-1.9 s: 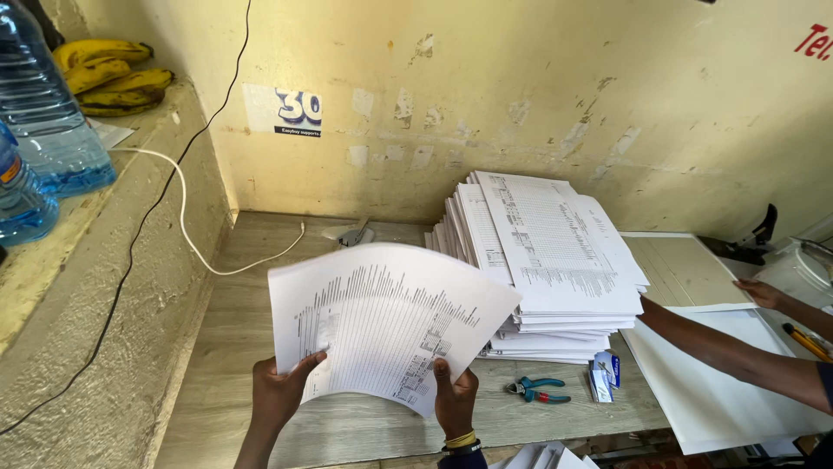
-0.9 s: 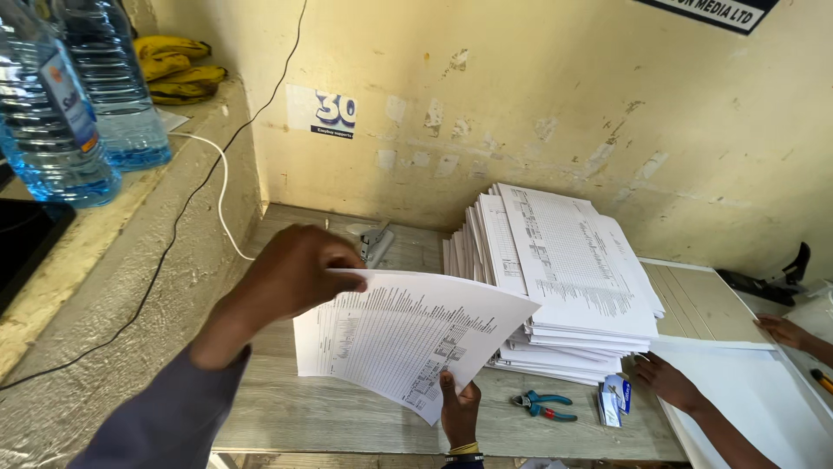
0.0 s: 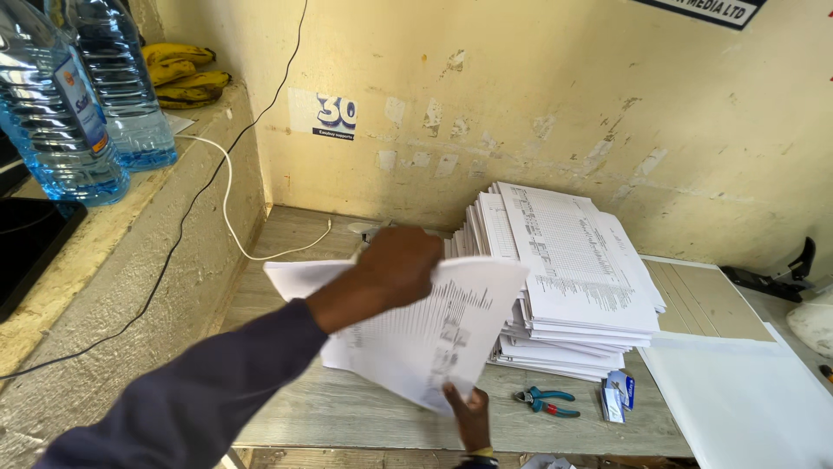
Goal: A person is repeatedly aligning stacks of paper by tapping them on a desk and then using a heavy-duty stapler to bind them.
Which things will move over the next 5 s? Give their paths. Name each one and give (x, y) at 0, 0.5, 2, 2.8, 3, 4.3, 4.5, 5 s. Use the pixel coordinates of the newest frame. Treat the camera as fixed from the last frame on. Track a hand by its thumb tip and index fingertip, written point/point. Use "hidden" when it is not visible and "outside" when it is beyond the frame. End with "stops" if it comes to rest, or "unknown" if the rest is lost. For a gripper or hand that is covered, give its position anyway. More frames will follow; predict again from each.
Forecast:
sheaf of printed forms: (401, 328) (377, 356) (372, 353) (350, 385) (320, 391) (312, 361) (315, 384) (321, 410)
grey heavy-duty stapler: (368, 234) (368, 234) (368, 234) (368, 234) (368, 234) (360, 251) (375, 277) (393, 297)
left hand: (415, 279)/(421, 280) (315, 338)/(260, 348) (297, 380)/(289, 374) (289, 435)/(275, 436) (280, 454)/outside (289, 410)/(277, 443) (280, 443)/(266, 468) (279, 465)/outside
right hand: (445, 389)/(449, 406) (486, 380)/(489, 405) (453, 383)/(460, 371) (436, 350)/(436, 343) (383, 330)/(384, 331) (373, 256)/(352, 251) (380, 281)/(370, 273) (388, 316)/(381, 299)

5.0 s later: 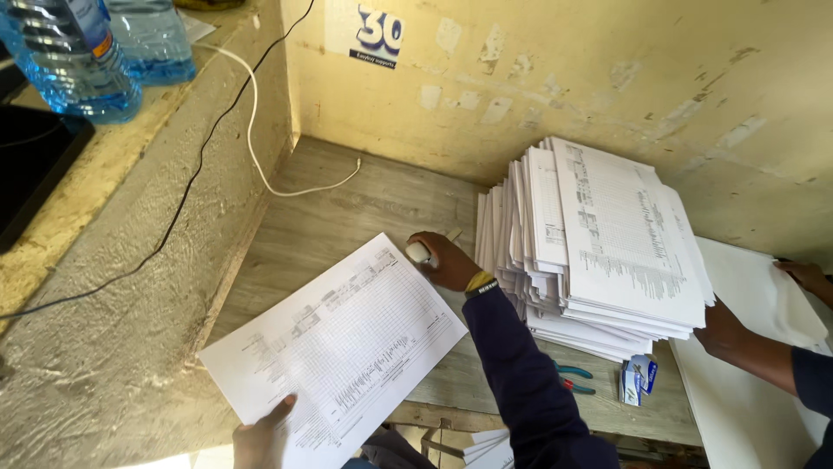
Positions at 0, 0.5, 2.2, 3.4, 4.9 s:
sheaf of printed forms: (336, 354) (329, 351) (321, 360) (396, 316) (400, 327)
left hand: (293, 402)/(282, 414) (290, 398)/(269, 441) (266, 403)/(246, 424) (292, 327)/(283, 311) (317, 331)/(276, 333)
right hand: (413, 271)/(407, 253) (442, 279)/(448, 259) (447, 351)/(451, 348) (534, 377)/(530, 361) (512, 371)/(520, 358)

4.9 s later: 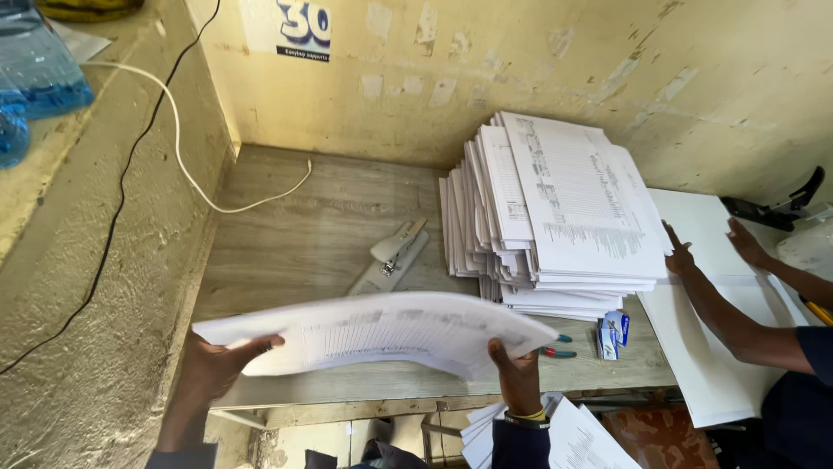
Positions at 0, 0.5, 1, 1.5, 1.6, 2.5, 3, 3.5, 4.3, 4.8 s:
sheaf of printed forms: (375, 332) (379, 329) (378, 343) (385, 328) (383, 329) (385, 323) (378, 334) (352, 329) (425, 282) (416, 298)
left hand: (288, 353)/(244, 363) (292, 335)/(275, 329) (307, 353)/(282, 348) (297, 344)/(283, 332) (301, 341)/(269, 345) (301, 330)/(288, 321) (302, 343)/(288, 337) (267, 342)/(238, 331) (355, 307)/(339, 330) (358, 321)/(349, 327)
right hand: (492, 354)/(498, 339) (498, 348)/(503, 330) (479, 357)/(484, 346) (489, 353)/(492, 339) (485, 353)/(495, 335) (499, 350)/(505, 332) (518, 341)/(522, 335) (372, 315)/(370, 307) (506, 311)/(502, 313) (476, 335)/(471, 334)

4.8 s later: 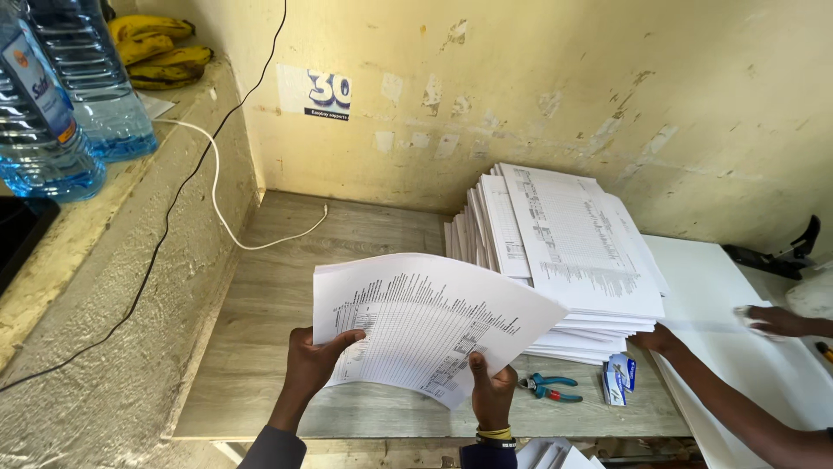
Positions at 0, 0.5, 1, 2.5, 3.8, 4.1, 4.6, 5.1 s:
sheaf of printed forms: (419, 323) (409, 333) (403, 339) (378, 336) (378, 354) (379, 353) (321, 386) (290, 385)
left hand: (365, 341)/(355, 347) (352, 359)/(345, 352) (346, 307)/(354, 290) (291, 350)/(279, 347) (303, 376)/(295, 361) (302, 371)/(296, 358) (264, 428)/(239, 439) (239, 453)/outside
right hand: (476, 362)/(473, 362) (458, 381)/(453, 385) (455, 380)/(448, 378) (504, 370)/(499, 355) (469, 388)/(478, 373) (470, 386)/(479, 371) (411, 357)/(412, 352) (336, 315)/(349, 308)

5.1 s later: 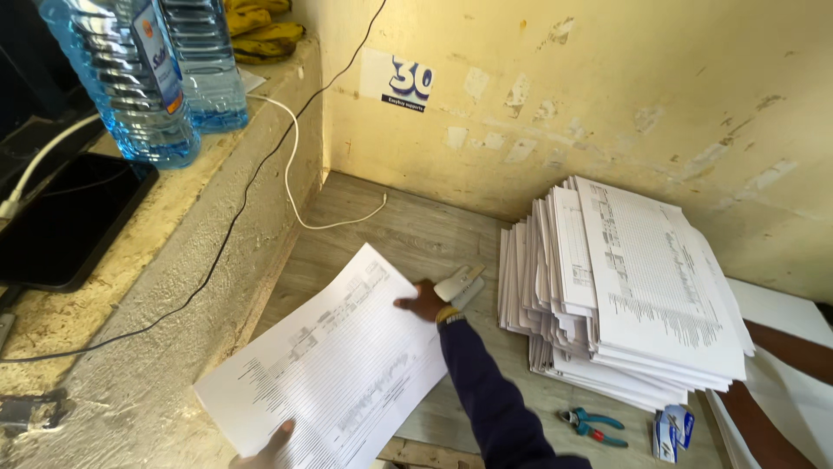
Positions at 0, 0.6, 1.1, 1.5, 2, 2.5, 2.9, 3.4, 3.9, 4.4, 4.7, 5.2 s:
sheaf of printed forms: (332, 367) (421, 333) (426, 355) (420, 373) (399, 366) (404, 359) (472, 317) (469, 346) (472, 339) (453, 339) (457, 332) (453, 338)
left hand: (278, 424)/(254, 449) (334, 361)/(325, 346) (345, 355)/(325, 361) (343, 365)/(328, 367) (348, 369)/(329, 340) (317, 354)/(257, 344) (408, 328)/(401, 335) (418, 349)/(409, 339) (423, 338)/(410, 339) (395, 354)/(347, 329) (402, 344)/(391, 342) (395, 361)/(382, 351)
right hand: (385, 307)/(397, 301) (533, 384)/(542, 372) (524, 398)/(532, 382) (522, 415)/(528, 403) (459, 375)/(468, 345) (466, 354)/(464, 348) (563, 360)/(555, 366) (534, 377)/(534, 368) (530, 366)/(536, 356) (501, 382)/(510, 363) (505, 379)/(510, 369) (489, 387)/(489, 380)

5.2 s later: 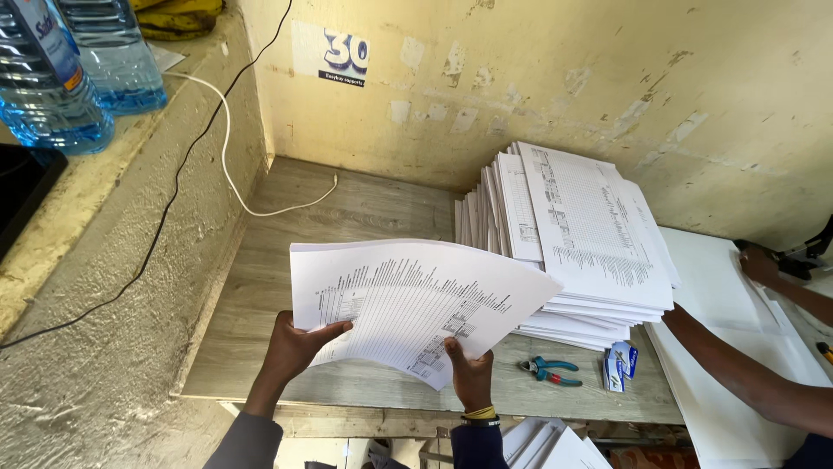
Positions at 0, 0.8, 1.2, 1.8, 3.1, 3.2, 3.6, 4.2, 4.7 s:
sheaf of printed forms: (410, 305) (404, 308) (401, 312) (373, 320) (312, 354) (314, 341) (312, 345) stops
grey heavy-duty stapler: (402, 277) (402, 277) (402, 277) (402, 277) (402, 277) (402, 277) (405, 254) (411, 265) (413, 268)
left hand: (353, 332)/(340, 325) (399, 287)/(405, 280) (403, 295)/(417, 276) (337, 317)/(329, 305) (276, 405)/(264, 415) (276, 399)/(262, 415) (271, 387)/(243, 420) (272, 389)/(237, 424) (273, 391)/(233, 430)
right hand: (449, 348)/(450, 342) (443, 348)/(439, 348) (443, 351)/(440, 348) (446, 295)/(474, 307) (334, 260)/(336, 264) (354, 256)/(349, 263) (378, 265)/(393, 272) (402, 282)/(411, 289) (402, 279)/(414, 287)

